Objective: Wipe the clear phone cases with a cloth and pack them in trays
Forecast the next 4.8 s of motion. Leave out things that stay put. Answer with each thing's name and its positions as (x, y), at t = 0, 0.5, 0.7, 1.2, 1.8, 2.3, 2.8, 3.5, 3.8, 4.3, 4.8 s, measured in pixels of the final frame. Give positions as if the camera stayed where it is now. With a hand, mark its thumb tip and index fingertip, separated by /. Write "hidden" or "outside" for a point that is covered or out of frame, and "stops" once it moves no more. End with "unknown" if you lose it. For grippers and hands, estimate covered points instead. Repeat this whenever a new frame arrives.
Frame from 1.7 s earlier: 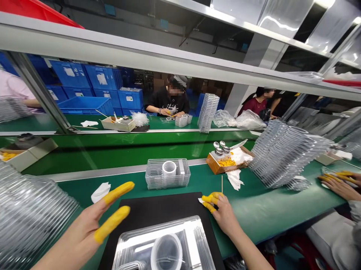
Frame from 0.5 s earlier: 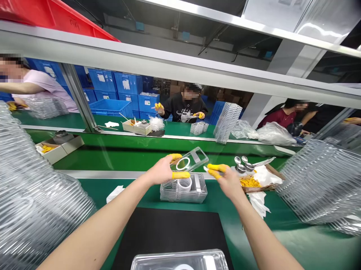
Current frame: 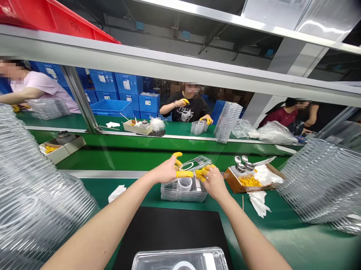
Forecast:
small folded white cloth: (199, 175) (227, 201) (227, 202) (222, 204) (215, 214) (241, 188) (221, 185) (194, 181) (210, 176) (210, 192) (220, 190)
clear phone case with white ring: (192, 164) (187, 179) (185, 178) outside outside outside stops
clear phone case with white ring: hidden hidden hidden (188, 185) (188, 185) (188, 185) (188, 185) (185, 183) (187, 171) (184, 175) (185, 181)
left hand: (191, 176)/(184, 155) (189, 197)/(190, 167) (185, 196)/(192, 170) outside/(201, 255) outside outside/(183, 216) (190, 203)/(187, 174) (192, 203)/(189, 178) (194, 189)/(187, 164) (191, 191)/(185, 166) (186, 200)/(191, 172)
right hand: (198, 178)/(195, 180) (234, 201)/(226, 200) (234, 204)/(227, 200) (227, 200)/(223, 199) (219, 215)/(218, 211) (245, 190)/(243, 188) unknown

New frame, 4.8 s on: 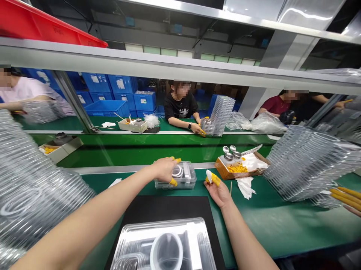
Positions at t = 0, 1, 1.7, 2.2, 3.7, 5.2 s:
small folded white cloth: (209, 176) (185, 166) (195, 175) (187, 185) (185, 167) (195, 179)
clear phone case with white ring: (177, 170) (168, 241) (168, 241) (168, 241) hidden hidden
clear phone case with white ring: hidden (176, 175) (176, 174) (174, 163) (173, 244) hidden
clear phone case with white ring: hidden hidden hidden hidden (175, 177) (176, 168)
left hand: (176, 185)/(181, 161) (176, 191)/(175, 166) (178, 177)/(176, 168) (176, 177)/(171, 160) (171, 193)/(172, 170) (174, 174)/(174, 165)
right hand: (214, 173)/(209, 173) (187, 167)/(188, 167) (200, 178)/(196, 177) (191, 184)/(190, 184) (188, 168)/(190, 168) (196, 180)/(194, 181)

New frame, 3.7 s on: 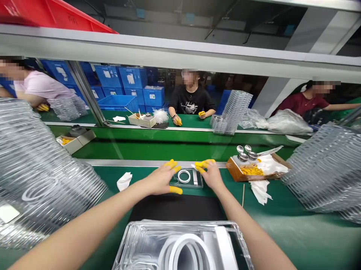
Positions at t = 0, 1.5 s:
small folded white cloth: (194, 167) (204, 179)
clear phone case with white ring: (184, 176) (185, 167)
left hand: (180, 193)/(181, 168) (182, 173)/(182, 163)
right hand: (198, 167)/(199, 167) (206, 181)/(203, 182)

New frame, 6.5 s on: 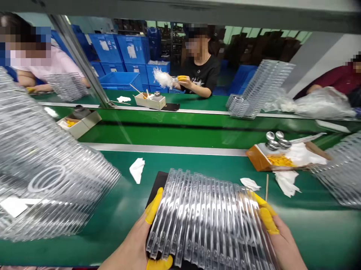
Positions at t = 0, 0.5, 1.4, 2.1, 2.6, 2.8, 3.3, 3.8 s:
stack of clear phone cases: (209, 219) (198, 224) (204, 211) (208, 219) (203, 218) (203, 220) (198, 220) (201, 198)

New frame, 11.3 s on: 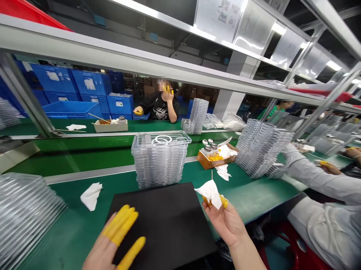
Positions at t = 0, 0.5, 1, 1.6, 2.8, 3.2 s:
larger white wiping cloth: (210, 193) (186, 233) (172, 260) (165, 251) (203, 239) (182, 224)
left hand: (129, 242)/(136, 222) (167, 240)/(181, 231) (166, 246)/(165, 261) (158, 226)/(163, 233) (147, 234)/(148, 227) (133, 248)/(134, 229)
right hand: (218, 192)/(215, 192) (193, 229)/(187, 222) outside/(185, 229) (178, 237)/(172, 228) (219, 236)/(215, 224) (188, 213)/(186, 202)

